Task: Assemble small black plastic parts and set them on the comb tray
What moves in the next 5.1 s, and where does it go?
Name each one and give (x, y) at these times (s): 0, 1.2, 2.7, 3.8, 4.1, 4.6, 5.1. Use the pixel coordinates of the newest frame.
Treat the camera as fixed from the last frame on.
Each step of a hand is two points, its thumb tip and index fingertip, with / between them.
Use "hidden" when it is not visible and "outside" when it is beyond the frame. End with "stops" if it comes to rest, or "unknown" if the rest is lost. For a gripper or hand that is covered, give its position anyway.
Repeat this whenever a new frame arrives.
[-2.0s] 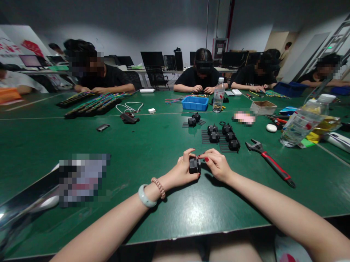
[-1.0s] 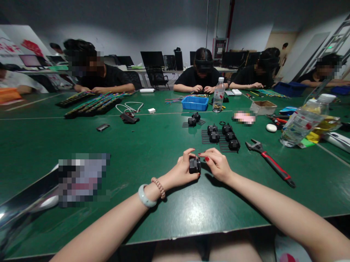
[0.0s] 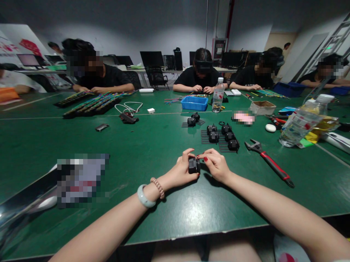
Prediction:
right hand: (205, 159)/(197, 159) (208, 162)/(200, 165) (205, 159)/(199, 160) (204, 158)/(199, 160) (204, 157)/(200, 159) (205, 172)/(201, 174) (204, 169)/(200, 170)

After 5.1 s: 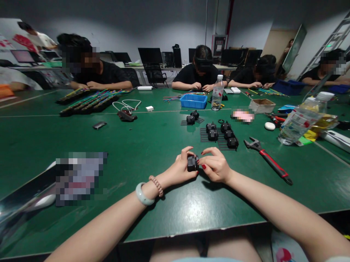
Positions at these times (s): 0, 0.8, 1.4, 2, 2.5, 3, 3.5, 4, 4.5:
right hand: (203, 167)/(199, 168) (203, 162)/(197, 161) (202, 160)/(197, 159) (201, 159)/(196, 158) (206, 162)/(199, 161) (203, 167)/(197, 165) (203, 162)/(197, 160) (203, 162)/(197, 159) (206, 167)/(199, 166)

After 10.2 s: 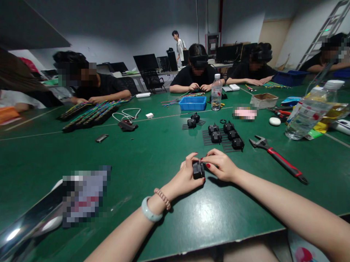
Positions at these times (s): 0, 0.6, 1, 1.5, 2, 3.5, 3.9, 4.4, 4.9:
right hand: (207, 167)/(201, 163) (207, 166)/(201, 163) (212, 168)/(205, 166) (210, 174)/(204, 172) (209, 169)/(203, 167) unknown

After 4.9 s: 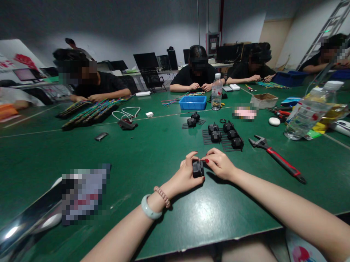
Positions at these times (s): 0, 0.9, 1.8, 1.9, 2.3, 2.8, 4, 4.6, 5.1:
right hand: (206, 161)/(204, 167) (205, 161)/(205, 167) (208, 181)/(203, 179) (209, 180)/(203, 177) (209, 177)/(203, 174) (208, 171)/(201, 168) (206, 165)/(200, 164) stops

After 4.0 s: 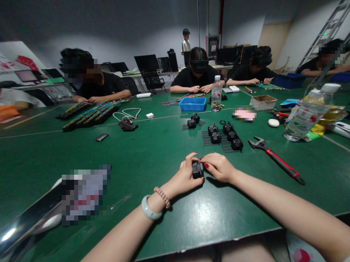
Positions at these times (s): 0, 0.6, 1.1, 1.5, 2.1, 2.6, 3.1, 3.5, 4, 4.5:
right hand: (205, 166)/(200, 165) (205, 165)/(200, 164) (204, 164)/(200, 165) (209, 165)/(202, 163) (207, 182)/(203, 180) (208, 179)/(204, 178) (208, 176)/(202, 174) (208, 171)/(201, 169) (206, 168)/(200, 167) (206, 166)/(200, 166)

